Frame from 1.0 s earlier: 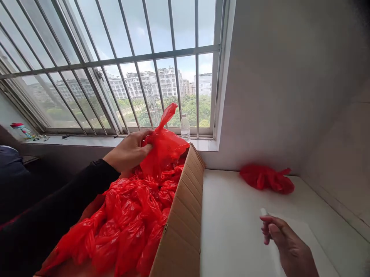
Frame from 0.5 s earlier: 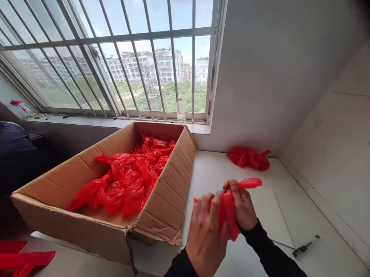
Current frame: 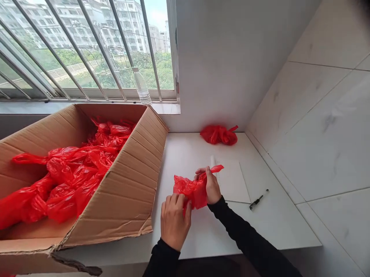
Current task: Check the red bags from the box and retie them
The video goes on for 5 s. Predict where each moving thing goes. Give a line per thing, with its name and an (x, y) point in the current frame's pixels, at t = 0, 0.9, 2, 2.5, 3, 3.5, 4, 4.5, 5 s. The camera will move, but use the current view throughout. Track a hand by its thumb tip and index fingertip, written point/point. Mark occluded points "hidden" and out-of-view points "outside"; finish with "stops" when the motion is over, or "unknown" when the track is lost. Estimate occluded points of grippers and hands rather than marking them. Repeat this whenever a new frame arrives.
red plastic bag: (193, 190) (200, 195) hidden hidden hidden hidden hidden hidden hidden
red plastic bag: (210, 134) (210, 134) (210, 134) (206, 132) (196, 148) (186, 188) (194, 189) (199, 193) (204, 193)
left hand: (188, 201)/(186, 205) (185, 199)/(191, 197) unknown
right hand: (208, 167)/(196, 174) (211, 174)/(202, 173) (211, 149)/(209, 149) (207, 135)/(212, 128) (207, 132)/(204, 134) (198, 186)/(200, 165) (213, 180)/(207, 172) (218, 178)/(218, 179) (223, 178)/(224, 182)

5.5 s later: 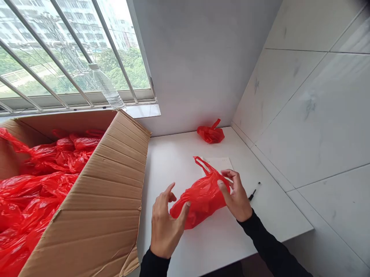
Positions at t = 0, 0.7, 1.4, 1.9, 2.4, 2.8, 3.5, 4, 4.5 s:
red plastic bag: (201, 199) (194, 208) (195, 213) (203, 217) (203, 225) (204, 220) (203, 221) (206, 218) (212, 219)
left hand: (184, 203)/(174, 186) (189, 208)/(177, 202) (173, 219)/(179, 219) (183, 234)/(188, 227) (176, 222)/(180, 213) (179, 212)/(183, 200) (178, 210)/(182, 199) (187, 214)/(186, 198) (186, 221)/(191, 221)
right hand: (223, 182)/(225, 175) (195, 225)/(200, 229) (203, 211)/(206, 212) (221, 213)/(213, 209) (230, 224)/(227, 227) (227, 225)/(214, 217) (222, 225)/(209, 218) (231, 210)/(226, 208) (231, 195)/(232, 170)

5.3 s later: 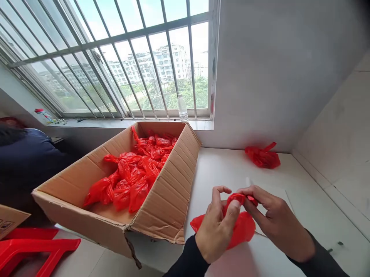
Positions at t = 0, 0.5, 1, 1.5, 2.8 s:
red plastic bag: (238, 225) (233, 239) (229, 234) (228, 232) (233, 228)
left hand: (237, 200)/(236, 201) (239, 211)/(238, 232) (228, 230)/(234, 220) (221, 213)/(227, 196) (223, 246)/(234, 235)
right hand: (242, 199)/(233, 197) (232, 217)/(222, 196) (235, 204)/(224, 201) (230, 203)/(229, 205) (250, 191)/(249, 191)

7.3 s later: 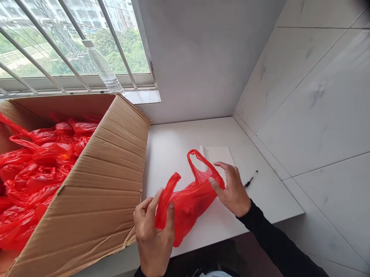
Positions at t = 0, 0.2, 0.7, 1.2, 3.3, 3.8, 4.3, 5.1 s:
red plastic bag: (188, 204) (187, 209) (182, 213) (182, 213) (194, 224) (189, 212) (180, 222) (173, 269)
left hand: (167, 208)/(165, 197) (168, 207)/(166, 202) (168, 210)/(161, 195) (152, 212)/(163, 205) (175, 224)/(171, 251) (164, 234)/(146, 203) (160, 232)/(156, 218) (176, 229)/(168, 213)
right hand: (216, 179)/(216, 171) (205, 199)/(198, 193) (199, 207)/(195, 203) (209, 197)/(205, 191) (211, 241)/(197, 228) (218, 204)/(211, 187) (197, 210)/(186, 199) (174, 234)/(164, 230)

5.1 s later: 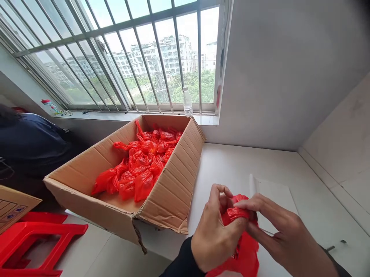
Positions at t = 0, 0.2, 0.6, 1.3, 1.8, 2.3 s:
red plastic bag: (242, 242) (240, 232) (233, 228) (231, 237) (242, 241) (236, 235)
left hand: (243, 218)/(238, 204) (247, 232)/(247, 219) (222, 194)/(226, 200) (232, 200)/(243, 208) (233, 224)/(246, 219) (230, 215)/(237, 197)
right hand: (243, 220)/(236, 212) (250, 214)/(244, 204) (266, 212)/(254, 200) (251, 217)/(252, 227) (238, 199)/(224, 196) (237, 200)/(235, 209)

